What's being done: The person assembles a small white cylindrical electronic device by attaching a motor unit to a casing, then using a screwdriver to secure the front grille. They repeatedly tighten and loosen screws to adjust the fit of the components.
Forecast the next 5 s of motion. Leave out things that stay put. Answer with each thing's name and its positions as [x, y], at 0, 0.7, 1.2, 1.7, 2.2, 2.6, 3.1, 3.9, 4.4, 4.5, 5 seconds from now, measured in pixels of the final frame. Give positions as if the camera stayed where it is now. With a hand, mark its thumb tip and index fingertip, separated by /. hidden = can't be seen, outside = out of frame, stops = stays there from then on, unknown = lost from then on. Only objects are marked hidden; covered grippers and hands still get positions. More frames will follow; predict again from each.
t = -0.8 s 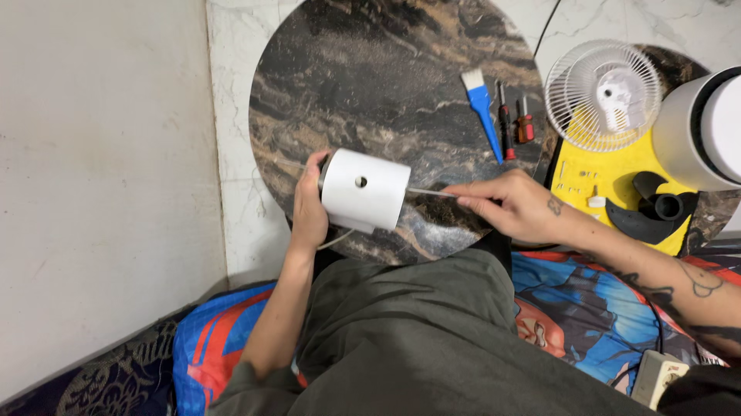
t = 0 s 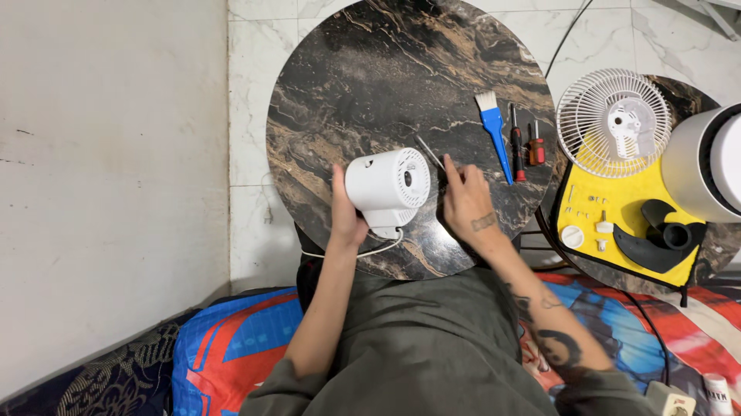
white cylindrical fan motor housing: [388, 185] [400, 202] [392, 202] stops
left hand: [334, 168]/[370, 162] [357, 171]/[391, 170] [354, 173]/[390, 168] [350, 174]/[385, 168] [350, 174]/[385, 170] [349, 176]/[384, 170] [350, 176]/[385, 170] [348, 176]/[390, 171] [360, 181]/[383, 172] [358, 185]/[380, 174] [365, 196]/[373, 168]
right hand: [451, 188]/[447, 156] [413, 206]/[435, 170] [422, 201]/[433, 169] [422, 201]/[432, 172] [421, 201]/[432, 172] [421, 201]/[431, 173] [421, 202]/[431, 172] [438, 194]/[444, 177] [422, 185]/[433, 174] [422, 186]/[433, 176] [432, 182]/[437, 179]

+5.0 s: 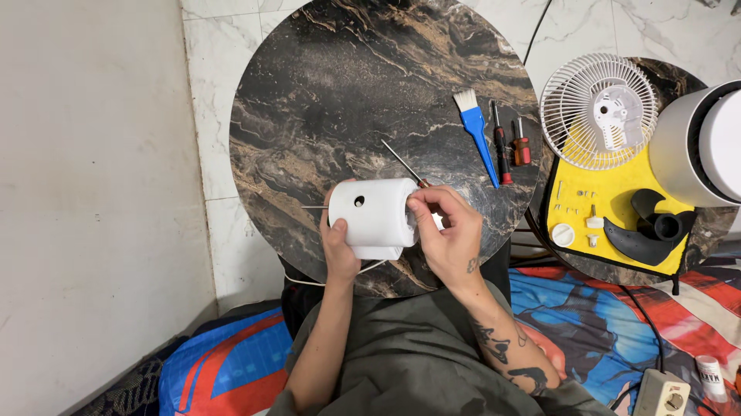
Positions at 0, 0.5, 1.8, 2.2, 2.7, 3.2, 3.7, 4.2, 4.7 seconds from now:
white cylindrical fan motor housing: [372, 214] [375, 217] [347, 217] [348, 221] [348, 221] [361, 229] [353, 224] [354, 217] [352, 214]
long red-handled screwdriver: [411, 171] [411, 171] [443, 200] [450, 231] [449, 234] [465, 236] [460, 227] [461, 213] [460, 208]
left hand: [342, 218]/[349, 184] [337, 212]/[362, 201] [300, 216]/[331, 188] [303, 218]/[332, 185] [303, 218]/[332, 185] [325, 227]/[341, 186] [316, 220]/[333, 188] [315, 215]/[327, 182] [314, 212]/[327, 180]
right hand: [411, 202]/[415, 197] [412, 206]/[418, 201] [458, 214]/[460, 208] [469, 247]/[472, 236] [468, 250]/[471, 241] [486, 242]/[480, 251] [471, 236]/[474, 223] [478, 219]/[484, 204] [481, 211]/[479, 201]

